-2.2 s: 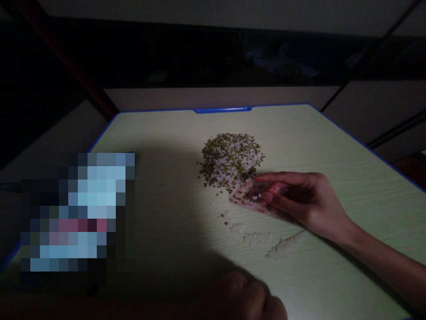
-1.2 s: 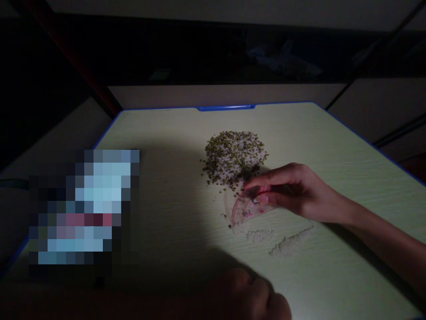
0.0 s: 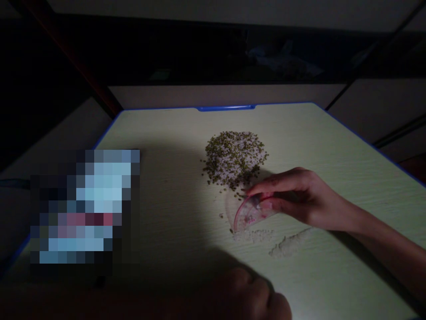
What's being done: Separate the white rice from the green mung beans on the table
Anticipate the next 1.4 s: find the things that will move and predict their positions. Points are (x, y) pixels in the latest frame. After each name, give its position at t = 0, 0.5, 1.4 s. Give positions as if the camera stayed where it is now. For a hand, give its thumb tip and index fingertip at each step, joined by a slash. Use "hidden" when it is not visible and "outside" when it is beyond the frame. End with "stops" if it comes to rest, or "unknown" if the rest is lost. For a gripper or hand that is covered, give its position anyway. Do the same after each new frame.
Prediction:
transparent pink protractor: (253, 210) (251, 206) (243, 203)
left hand: (288, 316)/outside (292, 314)/(268, 314) (289, 310)/outside
right hand: (261, 205)/(244, 199) (260, 204)/(241, 193) (253, 201)/(236, 191)

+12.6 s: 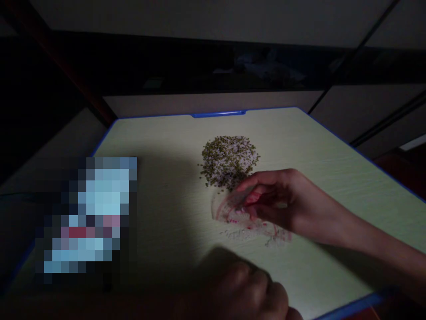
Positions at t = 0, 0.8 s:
transparent pink protractor: (250, 216) (258, 229)
right hand: (251, 210)/(233, 200) (258, 217)/(258, 215)

